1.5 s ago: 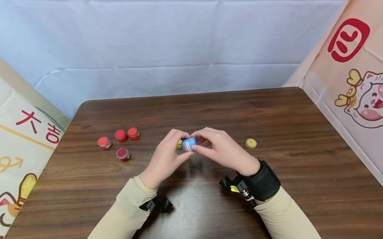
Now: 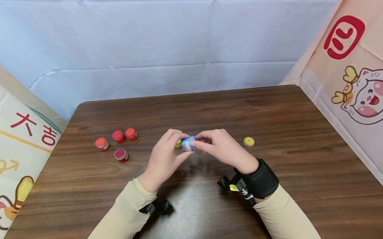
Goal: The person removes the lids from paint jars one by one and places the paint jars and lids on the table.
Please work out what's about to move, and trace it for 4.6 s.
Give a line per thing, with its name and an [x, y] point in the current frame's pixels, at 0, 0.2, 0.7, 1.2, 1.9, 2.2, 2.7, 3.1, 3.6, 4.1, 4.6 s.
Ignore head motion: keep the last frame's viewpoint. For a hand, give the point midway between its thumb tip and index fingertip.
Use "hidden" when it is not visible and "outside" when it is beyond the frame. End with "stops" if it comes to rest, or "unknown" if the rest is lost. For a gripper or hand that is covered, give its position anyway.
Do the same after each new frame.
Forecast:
right hand: [196, 145] [196, 145] [196, 141] [196, 142] [196, 137] [196, 140] [196, 136] [196, 139] stops

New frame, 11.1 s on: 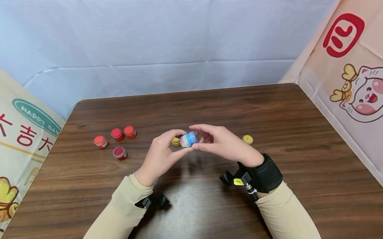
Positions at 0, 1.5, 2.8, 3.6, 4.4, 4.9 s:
blue paint jar: [187, 139] [189, 141] [191, 144] [190, 153] [192, 143] [191, 141]
blue paint jar lid: [194, 137] [199, 139] [207, 135] [223, 131] [253, 128] [258, 133]
left hand: [194, 143] [198, 142] [197, 147] [195, 154] [203, 157] [205, 158]
right hand: [196, 137] [201, 140] [211, 137] [225, 131] [254, 128] [260, 132]

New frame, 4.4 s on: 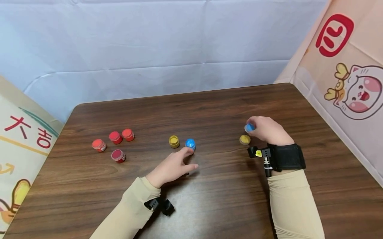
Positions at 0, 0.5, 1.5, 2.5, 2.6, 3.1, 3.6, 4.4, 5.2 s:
blue paint jar: [190, 145] [189, 142] [182, 137] stops
blue paint jar lid: [250, 128] [255, 132] [252, 137] stops
red paint jar: [128, 135] [128, 135] [128, 135] [128, 135] [127, 135] [129, 136] [130, 137] [135, 133] [174, 139]
red paint jar lid: [127, 133] [127, 133] [127, 133] [127, 133] [127, 132] [128, 133] [130, 135] [135, 130] [178, 136]
left hand: [200, 158] [203, 159] [163, 134] [132, 131] [133, 132] [135, 133] [135, 136] [140, 131] [183, 141]
right hand: [250, 128] [257, 132] [256, 138] [254, 137] [255, 134] [248, 123] [239, 126] [221, 132] [194, 141]

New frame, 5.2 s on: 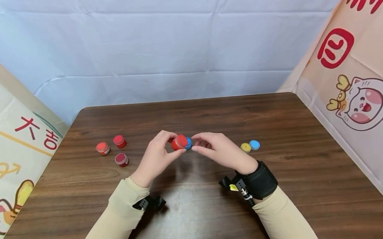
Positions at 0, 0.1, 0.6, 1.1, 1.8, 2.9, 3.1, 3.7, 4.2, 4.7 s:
red paint jar: [178, 143] [182, 147] [187, 149] [188, 150] [186, 150] [187, 152] [187, 152] [189, 154] [190, 156] [191, 159]
red paint jar lid: [181, 141] [186, 145] [192, 146] [193, 148] [191, 148] [192, 149] [193, 149] [194, 150] [196, 154] [197, 157]
left hand: [186, 145] [189, 148] [194, 151] [197, 154] [195, 150] [196, 154] [196, 155] [198, 157] [202, 160] [203, 162]
right hand: [197, 146] [193, 148] [194, 150] [197, 155] [195, 152] [196, 153] [195, 153] [197, 152] [199, 157] [201, 159]

